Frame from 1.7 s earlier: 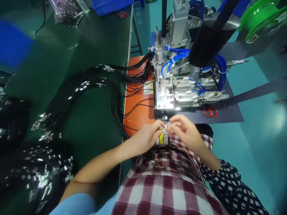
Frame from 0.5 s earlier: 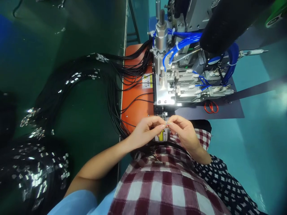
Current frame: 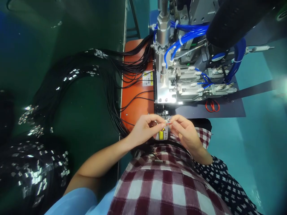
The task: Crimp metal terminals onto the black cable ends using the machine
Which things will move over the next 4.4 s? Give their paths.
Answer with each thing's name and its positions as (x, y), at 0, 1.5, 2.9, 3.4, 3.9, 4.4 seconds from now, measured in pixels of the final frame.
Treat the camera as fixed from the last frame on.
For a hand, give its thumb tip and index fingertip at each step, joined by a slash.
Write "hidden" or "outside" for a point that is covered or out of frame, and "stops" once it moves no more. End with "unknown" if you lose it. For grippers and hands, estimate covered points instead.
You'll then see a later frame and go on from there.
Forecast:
black cable with stripped end: (165, 124) (163, 123) (164, 123) (164, 113) (166, 113) (166, 113)
left hand: (168, 125)/(166, 127) (167, 121)/(165, 125) (167, 123)/(165, 120) (161, 116)/(164, 114) stops
right hand: (172, 120)/(171, 124) (164, 125)/(165, 129) (167, 121)/(169, 125) (168, 112)/(170, 116) stops

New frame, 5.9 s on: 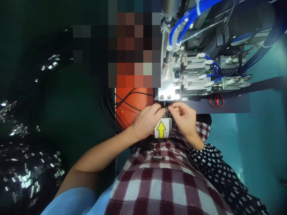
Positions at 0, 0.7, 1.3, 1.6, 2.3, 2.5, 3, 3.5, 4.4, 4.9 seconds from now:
black cable with stripped end: (166, 108) (166, 110) (166, 111) (167, 110) (166, 110) (166, 109) (167, 110) (167, 109) (130, 94) (138, 93)
left hand: (162, 114)/(163, 112) (162, 114)/(163, 111) (162, 113)/(163, 111) (162, 115)/(164, 110) (161, 115)/(165, 110) (160, 115)/(165, 110) (161, 115)/(166, 109) (158, 114)/(164, 110) (142, 109)/(148, 98) (126, 135)/(127, 134)
right hand: (169, 108)/(170, 109) (170, 114)/(171, 116) (172, 111)/(172, 112) (174, 107)/(172, 111) (172, 106)/(171, 111) (171, 106)/(171, 111) (171, 106)/(171, 111) (171, 107)/(171, 110) (187, 110)/(181, 113) (197, 114)/(191, 117)

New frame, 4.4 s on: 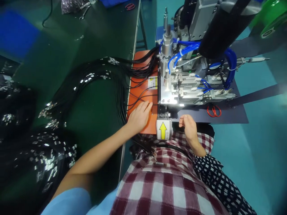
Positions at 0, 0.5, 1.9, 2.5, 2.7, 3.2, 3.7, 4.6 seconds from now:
black cable with stripped end: (140, 100) (146, 100) stops
black cable with stripped end: hidden (135, 132) (169, 126) (170, 127) (171, 129) (167, 128) (168, 125) (167, 124)
left hand: (148, 112)/(153, 104) (135, 129)/(135, 130) (170, 128)/(175, 123) (173, 127)/(172, 130) (174, 130)/(171, 132) (170, 130)/(169, 133) (168, 126)/(166, 129) (170, 123)/(167, 125)
right hand: (185, 115)/(181, 118) (192, 117)/(189, 121) (180, 125)/(178, 125) (174, 125)/(173, 129) (178, 124)/(176, 125) (178, 130)/(175, 128) (176, 127)/(174, 127) (168, 127)/(168, 130)

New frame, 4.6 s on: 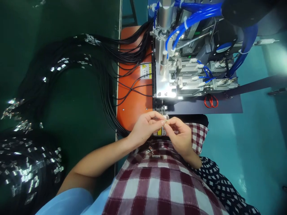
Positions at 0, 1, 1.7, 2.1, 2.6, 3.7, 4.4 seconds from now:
right hand: (165, 125)/(166, 127) (166, 120)/(167, 121) stops

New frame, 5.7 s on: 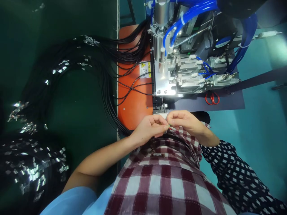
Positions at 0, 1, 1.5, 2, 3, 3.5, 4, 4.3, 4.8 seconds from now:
black cable with stripped end: (168, 125) (168, 123) (168, 123) (168, 124) (164, 120) (165, 119) stops
left hand: (171, 127)/(166, 127) (170, 123)/(166, 124) (171, 124)/(167, 123) (171, 125)/(167, 125) (166, 118)/(163, 120) stops
right hand: (168, 121)/(171, 126) (172, 123)/(173, 126) (173, 124)/(173, 127) (171, 119)/(174, 124) (164, 122)/(165, 124) (166, 119)/(168, 121) stops

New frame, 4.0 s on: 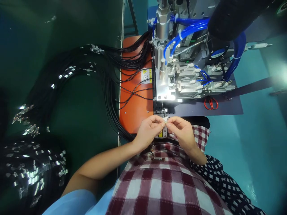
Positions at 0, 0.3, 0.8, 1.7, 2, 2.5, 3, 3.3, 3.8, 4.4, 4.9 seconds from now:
black cable with stripped end: (165, 122) (165, 122) (165, 122) (166, 123) (166, 123) (165, 123) (164, 110) stops
left hand: (166, 122)/(163, 124) (166, 121)/(163, 124) (167, 122)/(163, 125) (167, 123)/(163, 125) (166, 123)/(164, 123) (167, 121)/(163, 123) (157, 112)/(162, 110) (156, 113)/(164, 110) (158, 113)/(163, 111) stops
right hand: (165, 123)/(167, 125) (166, 123)/(166, 123) (167, 122)/(167, 125) (168, 123)/(168, 126) (167, 122)/(168, 126) (169, 121)/(171, 125) (169, 109)/(169, 112) stops

